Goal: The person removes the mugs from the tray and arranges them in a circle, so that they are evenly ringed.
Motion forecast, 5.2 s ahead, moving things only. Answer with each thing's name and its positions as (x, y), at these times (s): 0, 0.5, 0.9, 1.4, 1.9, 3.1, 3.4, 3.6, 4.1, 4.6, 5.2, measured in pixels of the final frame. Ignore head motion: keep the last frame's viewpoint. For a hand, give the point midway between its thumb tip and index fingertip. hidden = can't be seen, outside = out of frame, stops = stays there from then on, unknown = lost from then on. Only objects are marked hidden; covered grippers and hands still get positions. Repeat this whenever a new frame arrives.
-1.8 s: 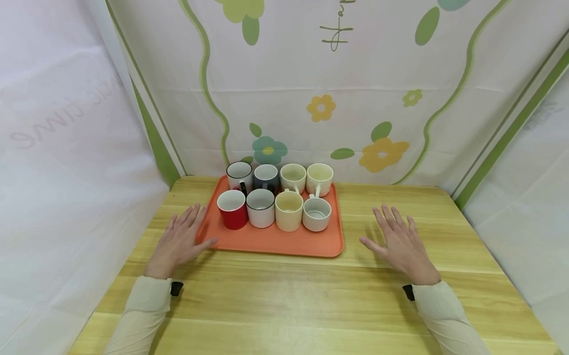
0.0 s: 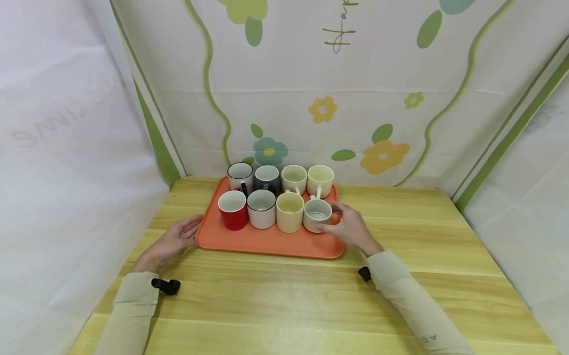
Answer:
short white mug: (317, 214) (317, 215) (317, 214) (321, 217) (345, 215) (368, 206) stops
right hand: (321, 218) (317, 216) (317, 214) (321, 215) (347, 213) (372, 203) (370, 201) (369, 200) (373, 199) (366, 191) (322, 200)

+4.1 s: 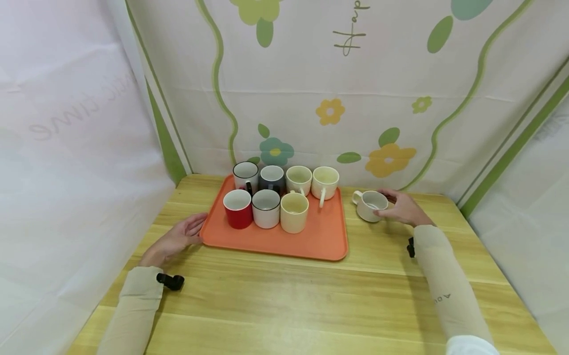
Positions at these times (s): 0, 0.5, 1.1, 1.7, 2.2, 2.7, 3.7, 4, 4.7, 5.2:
pale yellow mug: (294, 212) (294, 212) (294, 212) (294, 212) (294, 212) (295, 213) (329, 226) (364, 230) (415, 213) (409, 202)
right hand: (378, 202) (371, 194) (327, 202) (301, 205) (295, 206) (292, 208) (329, 220) (366, 222) (419, 205) (413, 196)

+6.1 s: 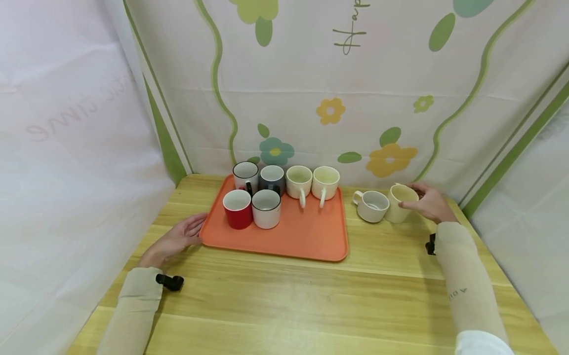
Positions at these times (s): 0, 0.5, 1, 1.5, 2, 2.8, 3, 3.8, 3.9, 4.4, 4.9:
white mug with black rim: (267, 209) (267, 209) (267, 209) (267, 209) (267, 209) (266, 210) (266, 209) (294, 222) (306, 227) (381, 243) (431, 229)
right hand: (404, 196) (406, 190) (389, 189) (333, 198) (285, 202) (264, 204) (264, 205) (294, 217) (307, 221) (386, 237) (441, 225)

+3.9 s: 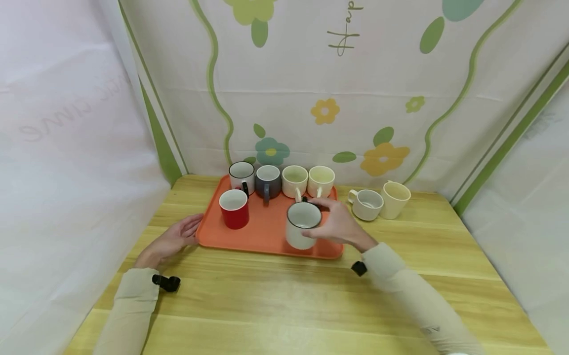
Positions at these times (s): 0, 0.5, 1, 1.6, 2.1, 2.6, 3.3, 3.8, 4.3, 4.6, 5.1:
white mug with black rim: (303, 225) (376, 240) (423, 226) (424, 210) stops
right hand: (304, 220) (381, 235) (433, 222) (435, 206) (429, 205) (435, 199) (397, 191) (331, 196) (271, 202) (249, 203) (233, 203)

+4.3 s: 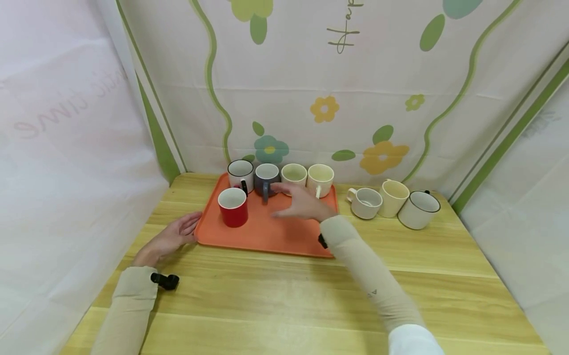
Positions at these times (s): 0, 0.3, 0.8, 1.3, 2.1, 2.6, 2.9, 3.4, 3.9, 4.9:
red mug: (233, 207) (233, 207) (233, 207) (233, 207) (244, 224) (286, 229) (325, 233) (400, 239) (449, 242) (446, 230)
right hand: (270, 201) (248, 202) (232, 202) (230, 202) (239, 219) (283, 223) (324, 227) (405, 231) (460, 236) (456, 226)

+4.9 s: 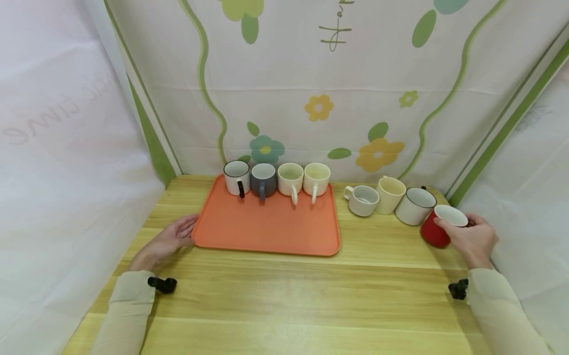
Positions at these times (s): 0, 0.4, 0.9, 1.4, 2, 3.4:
right hand: (452, 221) (451, 222) (454, 212) (385, 200) (322, 194) (323, 193)

